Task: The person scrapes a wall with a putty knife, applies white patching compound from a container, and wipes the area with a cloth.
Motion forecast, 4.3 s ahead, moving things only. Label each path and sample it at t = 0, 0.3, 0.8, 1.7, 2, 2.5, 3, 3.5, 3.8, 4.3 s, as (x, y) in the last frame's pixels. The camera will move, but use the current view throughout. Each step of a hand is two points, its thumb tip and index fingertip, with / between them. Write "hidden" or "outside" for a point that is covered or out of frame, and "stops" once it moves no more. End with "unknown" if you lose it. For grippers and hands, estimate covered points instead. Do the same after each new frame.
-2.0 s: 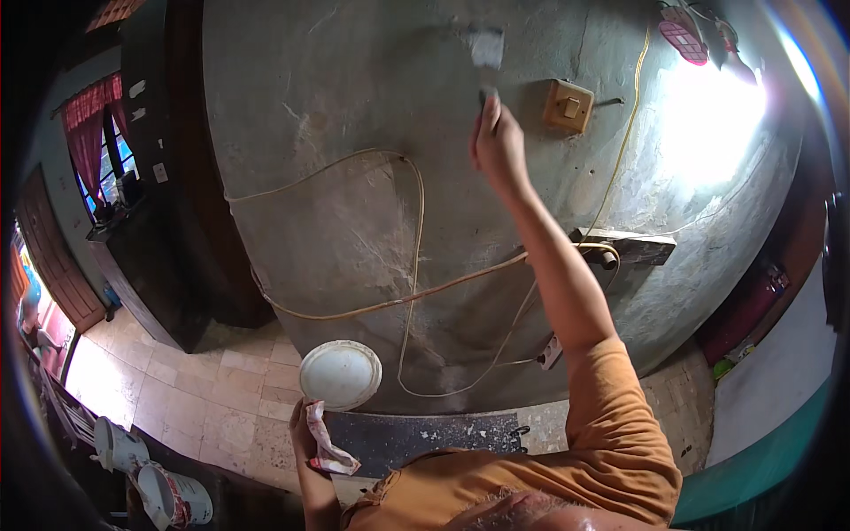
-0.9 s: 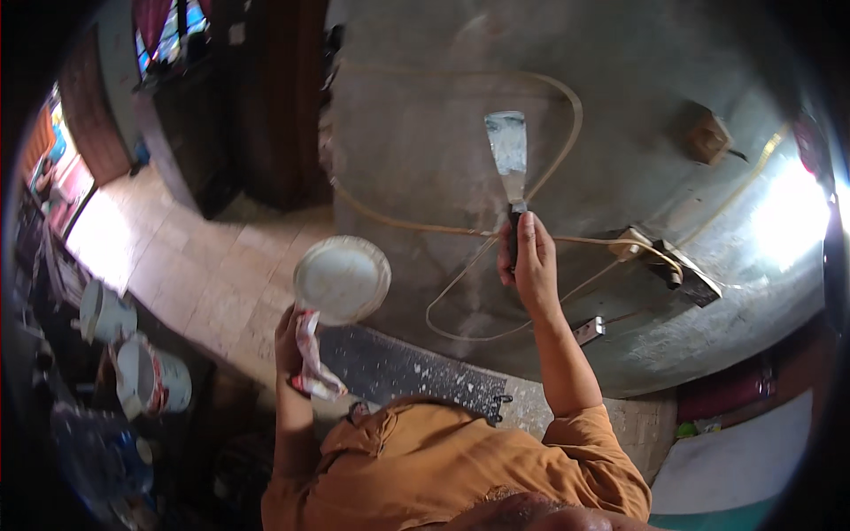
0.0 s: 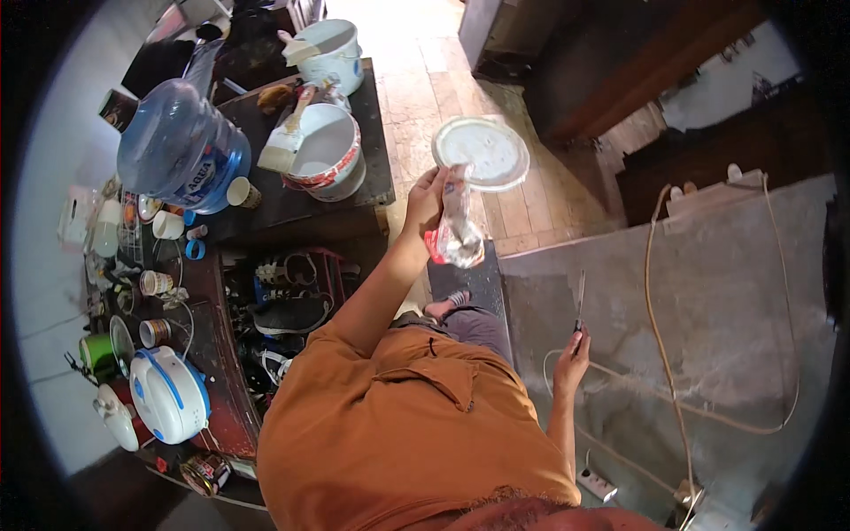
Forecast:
metal putty knife with dark handle: (580, 305) (570, 260) (541, 185) (536, 189) (569, 187) (555, 249) (515, 237) (548, 326) (549, 329) (590, 451)
round white bucket lid: (481, 154) (406, 49) (323, 36) stops
red and white cloth: (456, 223) (429, 99) (353, 57) (360, 68) (453, 148) (522, 304) (532, 302) (558, 407) (561, 449) (565, 488)
left hand: (446, 169)/(454, 164) (387, 74)/(396, 72) (321, 56)/(322, 52) (314, 63)/(334, 69) (448, 110)/(455, 111) (556, 276)/(557, 282) (542, 260)/(543, 263) (557, 347)/(552, 347) (551, 349)/(545, 350) (575, 464)/(567, 457)
right hand: (576, 332)/(580, 323) (572, 282)/(570, 281) (553, 206)/(547, 208) (545, 214)/(539, 220) (571, 222)/(563, 225) (562, 291)/(563, 285) (555, 343)/(555, 321) (556, 415)/(549, 407) (559, 454)/(560, 447) (561, 493)/(563, 489)

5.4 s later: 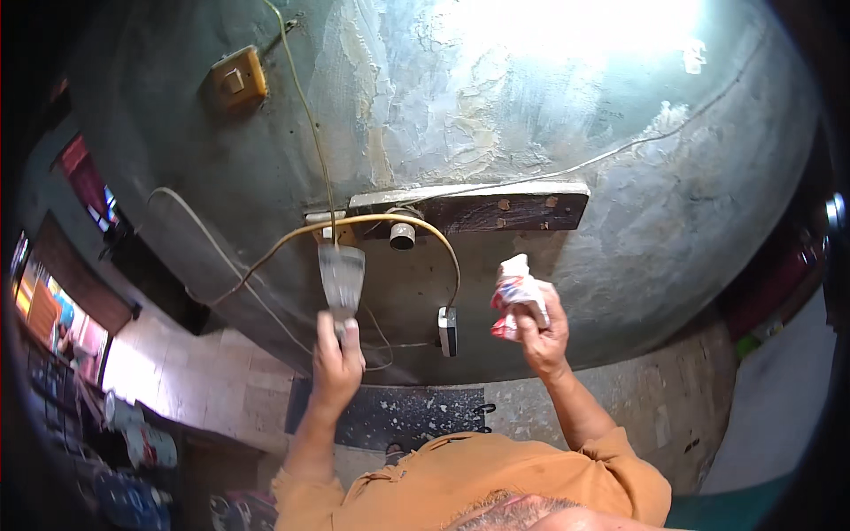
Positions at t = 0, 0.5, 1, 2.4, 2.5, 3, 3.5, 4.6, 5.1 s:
metal putty knife with dark handle: (341, 292) (407, 106) (421, 90) (427, 81) (429, 66) (434, 19) (419, 98) (449, 76) (458, 61)
red and white cloth: (518, 297) (544, 325) (548, 338) (530, 344) (527, 344) (528, 346) (526, 348) stops
left hand: (351, 320)/(348, 322) (414, 160)/(402, 121) (429, 135)/(417, 99) (431, 125)/(424, 90) (433, 111)/(426, 77) (439, 63)/(435, 28) (418, 142)/(416, 109) (446, 113)/(443, 80) (455, 103)/(451, 74)
right hand: (519, 310)/(518, 290) (548, 332)/(549, 317) (551, 347)/(550, 332) (534, 350)/(533, 334) (532, 350)/(530, 336) (533, 351)/(529, 338) (531, 354)/(527, 342) stops

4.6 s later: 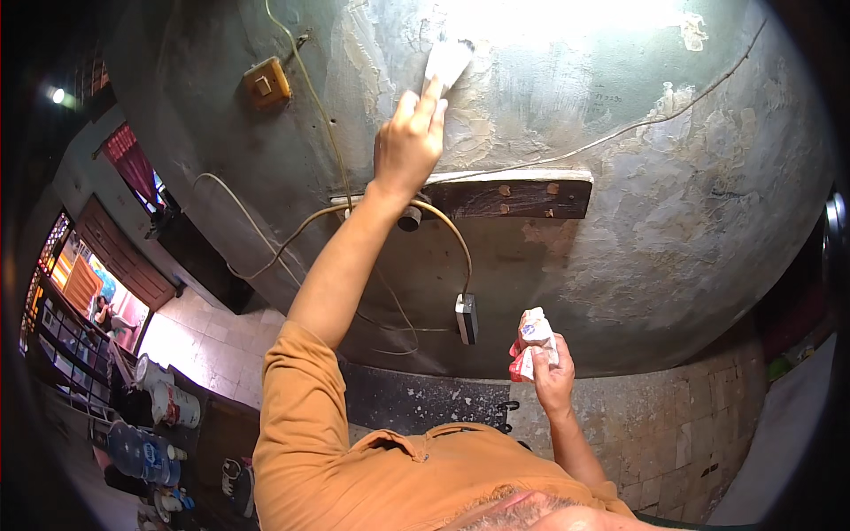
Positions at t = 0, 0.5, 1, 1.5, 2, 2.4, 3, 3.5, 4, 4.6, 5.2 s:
metal putty knife with dark handle: (444, 70) (453, 57) (457, 37) (465, 6) (440, 83) (388, 147) (320, 304) (321, 305) (336, 303) (338, 312) (328, 322)
red and white cloth: (533, 342) (532, 343) (535, 345) (539, 343) (533, 347) (526, 341) (584, 5) outside (425, 38) (505, 7) (493, 6)
left hand: (443, 104)/(439, 75) (453, 95)/(448, 68) (461, 71)/(455, 45) (472, 43)/(471, 18) (440, 136)/(434, 93) (392, 199)/(381, 162) (333, 331)/(319, 307) (333, 331)/(319, 307) (346, 331)/(334, 307) (346, 340)/(335, 317) (337, 349)/(328, 327)
right hand: (536, 348)/(536, 336) (534, 349)/(534, 337) (538, 350)/(539, 338) (542, 348)/(542, 336) (536, 353)/(533, 340) (532, 344)/(534, 330) (570, 39)/(570, 33) (517, 38)/(499, 13) (452, 70)/(430, 39) (527, 52)/(503, 9) (510, 51)/(486, 19)

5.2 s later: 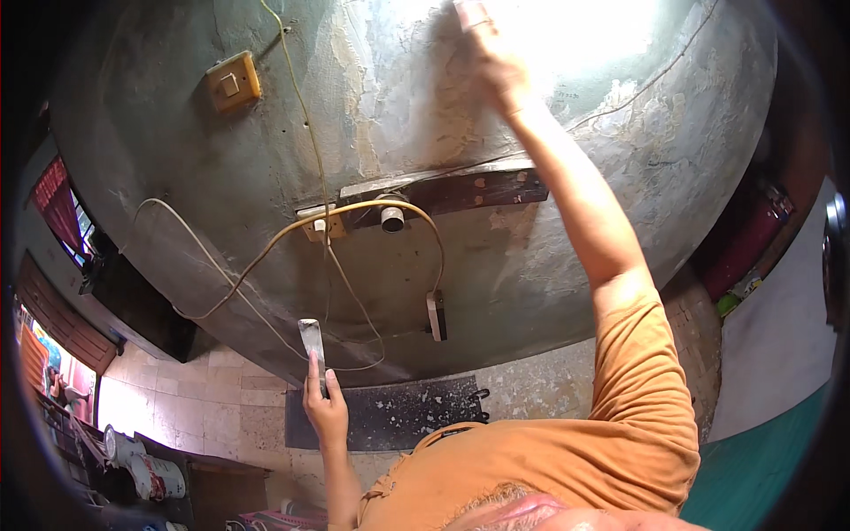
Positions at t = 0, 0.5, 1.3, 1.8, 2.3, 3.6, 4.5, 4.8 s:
metal putty knife with dark handle: (312, 346) (317, 351) (321, 357) (316, 359) hidden (315, 373) (336, 105) (383, 3)
red and white cloth: (467, 12) (414, 31) hidden hidden outside outside (550, 175) (569, 262)
right hand: (478, 55)/(459, 24) (441, 58)/(415, 34) outside (480, 2)/outside outside outside (556, 215)/(541, 170) (570, 289)/(564, 256)

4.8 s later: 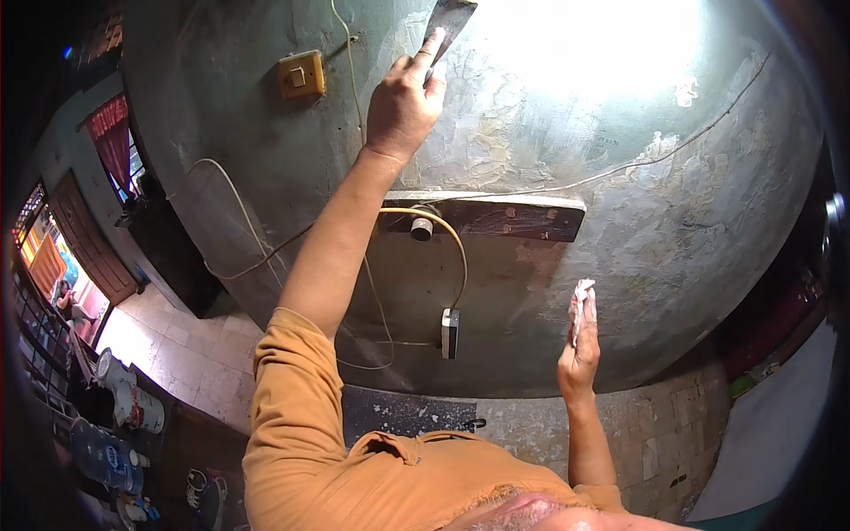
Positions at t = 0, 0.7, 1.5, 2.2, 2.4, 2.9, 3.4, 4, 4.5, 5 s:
metal putty knife with dark handle: (444, 29) (482, 27) (507, 28) (518, 29) (522, 10) (525, 24) (525, 20) (513, 10) (491, 4) (456, 12)
red and white cloth: (582, 305) (575, 329) (566, 325) (560, 328) (559, 326) (561, 324) (558, 324) (554, 319) stops
left hand: (436, 75)/(441, 33) (471, 6)/(493, 20) (497, 18)/(519, 32) (503, 19)/(529, 34) outside/(526, 8) (508, 9)/(531, 22) (502, 1)/(528, 18) outside outside/(506, 10) (461, 3)/(474, 21)
right hand: (578, 332)/(578, 298) (569, 351)/(573, 324) (560, 348)/(564, 322) (555, 350)/(561, 327) (556, 347)/(561, 324) (554, 347)/(559, 324) (551, 347)/(554, 325) (549, 345)/(552, 319) stops

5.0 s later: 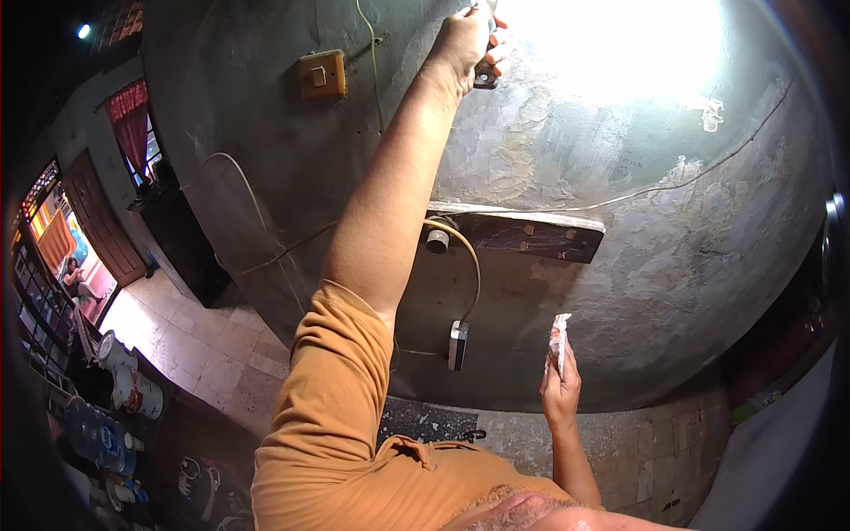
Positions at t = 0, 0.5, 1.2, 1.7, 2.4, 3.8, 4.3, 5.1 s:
metal putty knife with dark handle: (487, 21) (486, 34) (474, 16) (478, 27) (490, 31) (477, 31) (486, 35) (476, 35)
red and white cloth: (559, 339) (554, 338) (552, 343) (548, 341) (548, 344) (541, 348) (541, 350) (547, 344)
left hand: (493, 12)/(505, 32) (489, 27)/(502, 49) (471, 52)/(464, 11) (464, 74)/(464, 34) (490, 50)/(489, 51) (487, 38)/(501, 56) (485, 35)/(499, 54) (487, 5)/(494, 29)
right hand: (553, 364)/(558, 339) (548, 365)/(551, 339) (547, 366)/(552, 341) (545, 365)/(547, 341) (546, 369)/(547, 346) (538, 372)/(539, 348) (536, 374)/(537, 351) (544, 368)/(546, 343)

